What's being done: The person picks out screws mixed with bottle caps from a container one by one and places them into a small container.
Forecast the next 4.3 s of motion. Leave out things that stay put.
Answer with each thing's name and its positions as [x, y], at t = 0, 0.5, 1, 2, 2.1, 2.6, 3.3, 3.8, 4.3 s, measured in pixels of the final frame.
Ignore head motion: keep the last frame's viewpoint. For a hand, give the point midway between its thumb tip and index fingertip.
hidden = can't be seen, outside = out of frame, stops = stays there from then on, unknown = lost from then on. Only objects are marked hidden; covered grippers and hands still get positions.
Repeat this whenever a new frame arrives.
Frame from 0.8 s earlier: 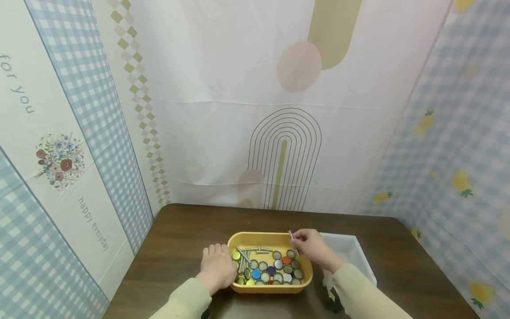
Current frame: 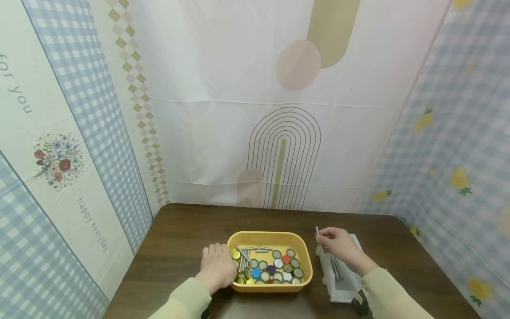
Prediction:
silver screw: [318, 234] [330, 238] [337, 249] [336, 261] [336, 260] [336, 261] hidden hidden hidden
right hand: [319, 236] [331, 240] [338, 253] [340, 264] [340, 264] [340, 263] [328, 240] [294, 232] [267, 243]

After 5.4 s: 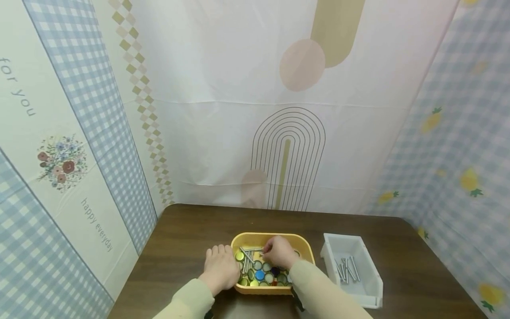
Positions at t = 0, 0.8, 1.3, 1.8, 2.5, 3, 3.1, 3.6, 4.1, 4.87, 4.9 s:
silver screw: [263, 253] [263, 254] [263, 254] [263, 254] [263, 254] [263, 254] [264, 254] [274, 247] [305, 237] [342, 245] [342, 245]
right hand: [266, 256] [268, 258] [267, 258] [267, 258] [266, 257] [267, 258] [267, 258] [277, 249] [306, 239] [344, 246] [344, 247]

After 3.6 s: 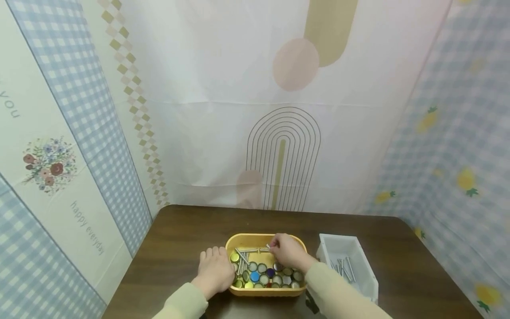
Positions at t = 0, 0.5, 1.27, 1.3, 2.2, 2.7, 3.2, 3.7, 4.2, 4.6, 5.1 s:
silver screw: [269, 247] [300, 238] [338, 245] [338, 245] [341, 256] [340, 263] hidden hidden hidden hidden hidden
right hand: [272, 250] [301, 239] [339, 246] [340, 247] [344, 258] [344, 260] [335, 249] [290, 238] [268, 248] [266, 250] [266, 254]

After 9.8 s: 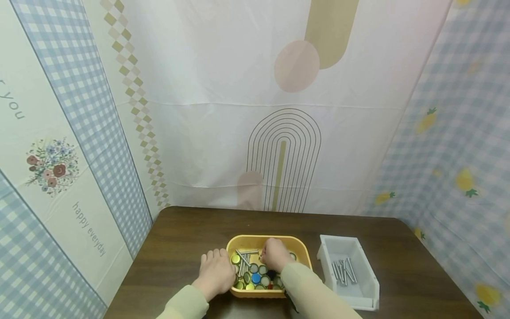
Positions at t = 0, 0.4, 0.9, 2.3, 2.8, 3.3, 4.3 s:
silver screw: [261, 255] [261, 255] [262, 255] [301, 238] [334, 241] [343, 252] hidden
right hand: [266, 259] [266, 258] [266, 258] [302, 241] [336, 243] [347, 255] [346, 253]

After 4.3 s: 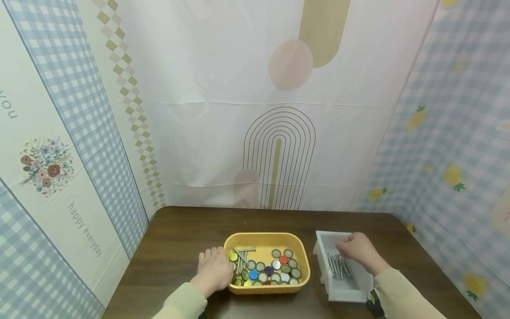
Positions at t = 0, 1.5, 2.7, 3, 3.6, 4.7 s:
silver screw: [238, 254] [239, 255] [253, 247] [274, 241] [317, 236] [335, 242]
right hand: [341, 248] [247, 259] [261, 255] [279, 248] [322, 244] [343, 248]

